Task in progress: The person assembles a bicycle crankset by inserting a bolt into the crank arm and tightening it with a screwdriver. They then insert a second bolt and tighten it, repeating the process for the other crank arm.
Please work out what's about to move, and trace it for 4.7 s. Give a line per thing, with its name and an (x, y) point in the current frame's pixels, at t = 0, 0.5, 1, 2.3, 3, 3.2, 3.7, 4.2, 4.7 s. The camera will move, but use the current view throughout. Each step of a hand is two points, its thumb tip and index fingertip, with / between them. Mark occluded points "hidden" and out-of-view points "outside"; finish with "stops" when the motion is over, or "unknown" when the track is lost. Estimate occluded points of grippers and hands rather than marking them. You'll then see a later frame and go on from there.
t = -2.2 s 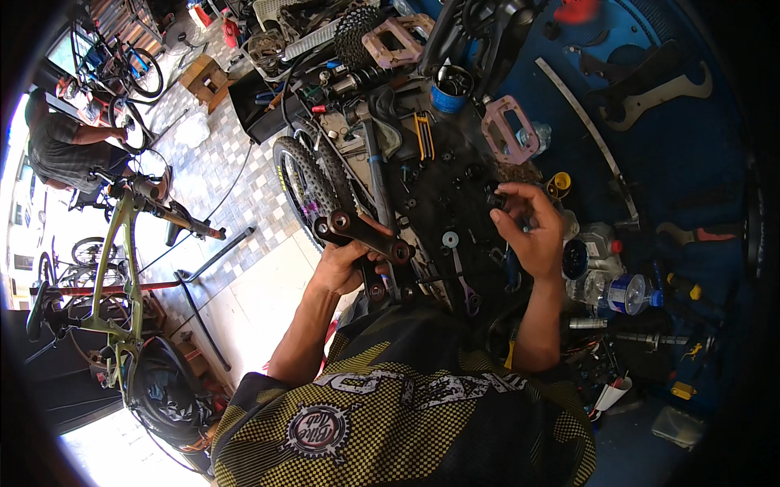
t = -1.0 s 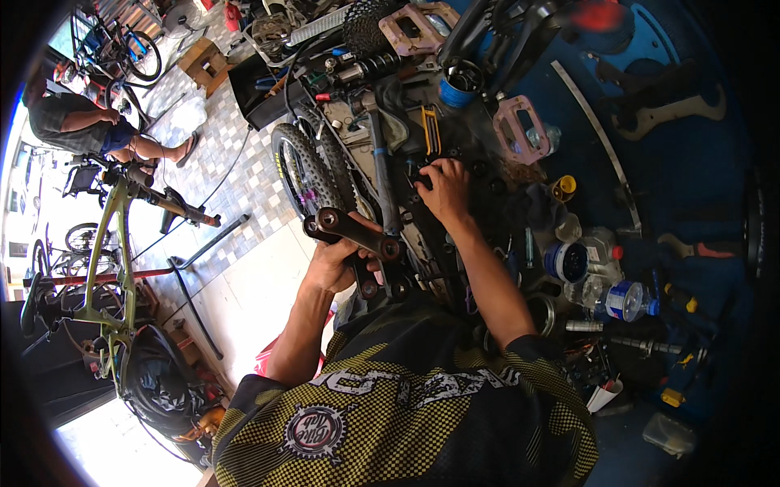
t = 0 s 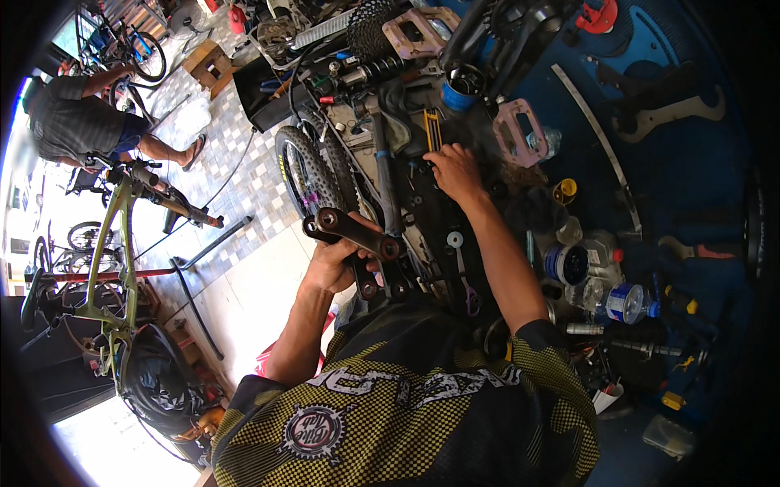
dark metal crank arm linkage assembly: (358, 241) (363, 239) (363, 236) (363, 232) (368, 228) (369, 225) (369, 227) (374, 227) (379, 227)
small black bolt: hidden hidden (438, 176) (416, 221) (405, 231) (402, 226) (407, 236) (414, 236) (422, 234)
left hand: (352, 239)/(373, 231) (357, 237)/(378, 229) (357, 232)/(377, 224) (356, 227)/(377, 220) (364, 222)/(381, 214) (364, 220)/(382, 212) (363, 221)/(381, 213) (372, 224)/(386, 214) (379, 226)/(392, 213)
right hand: (435, 167)/(429, 157) (426, 192)/(429, 178) (438, 185)/(437, 171) (434, 232)/(419, 210) (423, 241)/(410, 221) (424, 238)/(412, 220) (415, 251)/(408, 224) (421, 252)/(416, 225) (433, 251)/(426, 223)

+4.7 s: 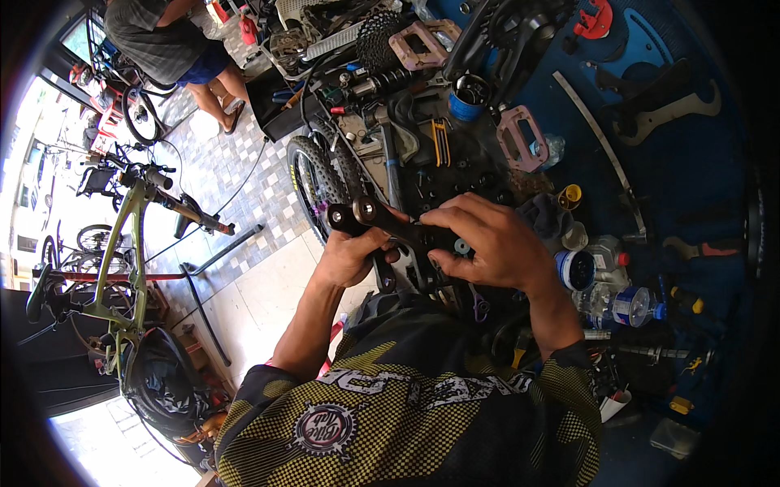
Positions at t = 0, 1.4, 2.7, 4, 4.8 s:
dark metal crank arm linkage assembly: (386, 230) (387, 233) (410, 237) (410, 213) (392, 227)
blue T-handle hex driver: hidden hidden hidden (591, 273) (539, 250)
left hand: (386, 229)/(399, 217) (383, 235)/(406, 226) (401, 222)/(420, 219) (411, 214)/(433, 211) (391, 229)/(414, 221)
right hand: (438, 252)/(432, 225) (435, 269)/(419, 244) (619, 276)/(619, 273) (565, 277)/(562, 262) (496, 255)/(510, 231)

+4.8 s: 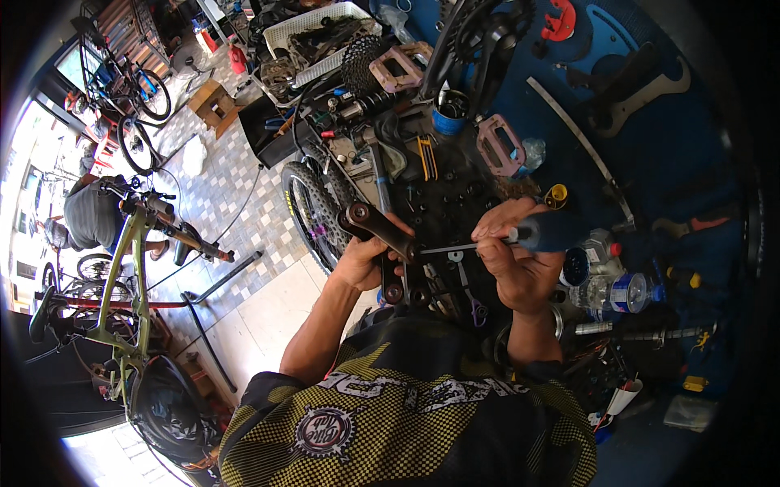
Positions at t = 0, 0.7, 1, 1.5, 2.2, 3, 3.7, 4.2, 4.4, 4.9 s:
dark metal crank arm linkage assembly: (384, 237) (368, 238) (362, 241) (325, 238) (322, 280) (339, 248) (343, 235) (333, 237) (326, 238) (318, 234)
blue T-handle hex driver: (518, 239) (504, 222) (473, 222) (450, 217) (456, 242) (460, 259) (458, 242) (439, 224) (433, 228) (440, 216)
left hand: (383, 239)/(405, 231) (371, 237)/(392, 230) (358, 240)/(380, 234) (322, 232)/(338, 225) (316, 272)/(329, 268) (335, 239)/(348, 235) (337, 228)/(353, 223) (330, 233)/(343, 226) (324, 234)/(337, 227) (314, 227)/(324, 220)
right hand: (478, 248)/(489, 225) (513, 228)/(510, 143) (463, 227)/(512, 146) (488, 218)/(471, 172) (430, 285)/(423, 279) (455, 253)/(460, 241) (479, 256)/(468, 239) (479, 227)/(453, 207) (477, 223)/(453, 203) (472, 215)/(463, 189)

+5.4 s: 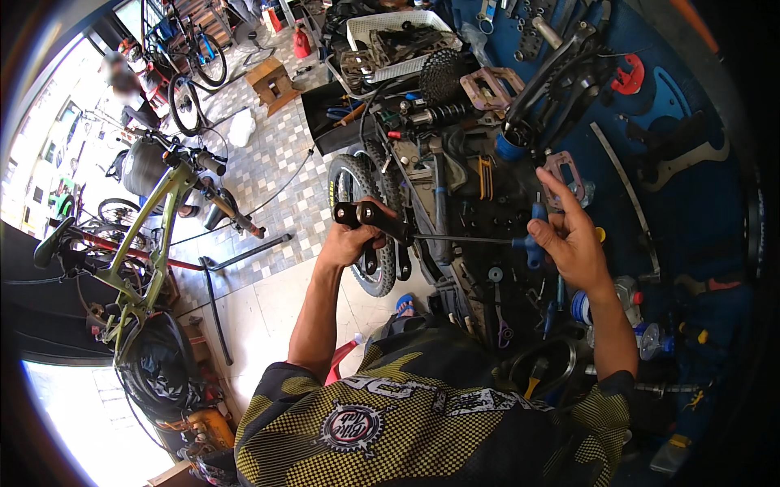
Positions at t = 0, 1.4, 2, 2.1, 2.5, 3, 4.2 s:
dark metal crank arm linkage assembly: (378, 226) (376, 222) (367, 212) (365, 212) (377, 225) (372, 207) (383, 220)
left hand: (381, 224)/(389, 216) (377, 217)/(381, 207) (369, 207)/(377, 201) (368, 209)/(376, 203) (379, 219)/(382, 207) (373, 205)/(378, 195) (385, 214)/(391, 210)
right hand: (530, 231)/(530, 195) (534, 236)/(524, 212) (524, 266)/(534, 224) (524, 267)/(535, 230) (537, 233)/(529, 234) (541, 260)/(533, 198) (533, 226)/(520, 240)

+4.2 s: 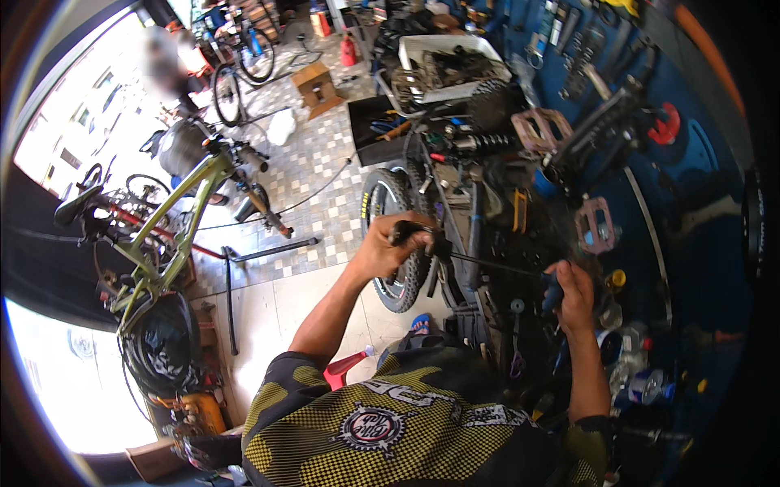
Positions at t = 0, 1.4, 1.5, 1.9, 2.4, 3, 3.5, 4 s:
dark metal crank arm linkage assembly: (423, 241) (429, 215) (429, 215) (458, 235) (469, 244) (460, 257) (432, 285) (435, 278)
blue T-handle hex driver: (531, 275) (509, 287) (510, 288) hidden hidden hidden (528, 287) (528, 287)
left hand: (425, 235)/(431, 232) (421, 209)/(427, 210) (421, 211)/(428, 211) (440, 221)/(451, 218) (451, 243)/(459, 221) (456, 271)/(441, 243) (417, 269)/(438, 277) (422, 269)/(434, 270)
right hand: (562, 264)/(547, 276) (512, 309)/(505, 291) (511, 313)/(507, 292) (469, 288)/(506, 235) (485, 278)/(497, 237) (482, 278)/(474, 261) (465, 280)/(457, 273) (538, 261)/(539, 248)

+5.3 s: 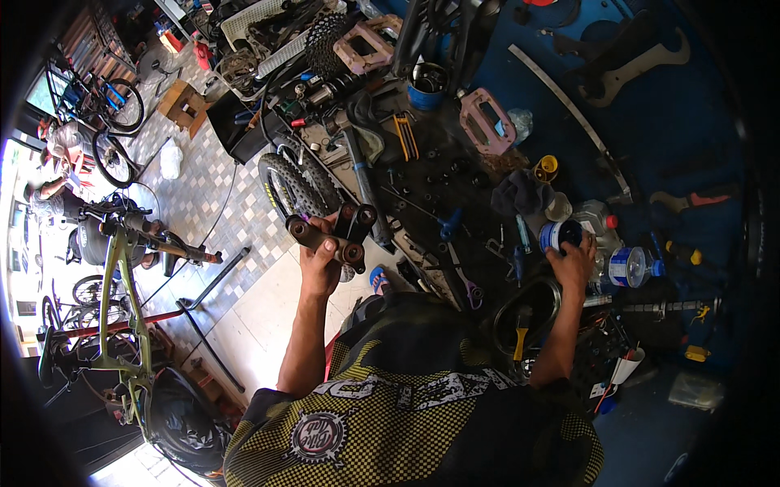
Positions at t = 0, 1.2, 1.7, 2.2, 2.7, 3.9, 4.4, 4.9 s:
left hand: (330, 242)/(329, 229) (344, 238)/(330, 222) (354, 241)/(333, 224) (369, 243)/(329, 224) (365, 246)/(324, 219) (350, 231)/(354, 235) (339, 234)/(345, 235) (332, 224)/(343, 212)
right hand: (550, 252)/(562, 247) (471, 268)/(468, 233) (410, 268)/(377, 248) (416, 281)/(394, 242) (454, 262)/(391, 237) (421, 255)/(403, 235) (408, 188)/(413, 179) (417, 199)/(409, 182)

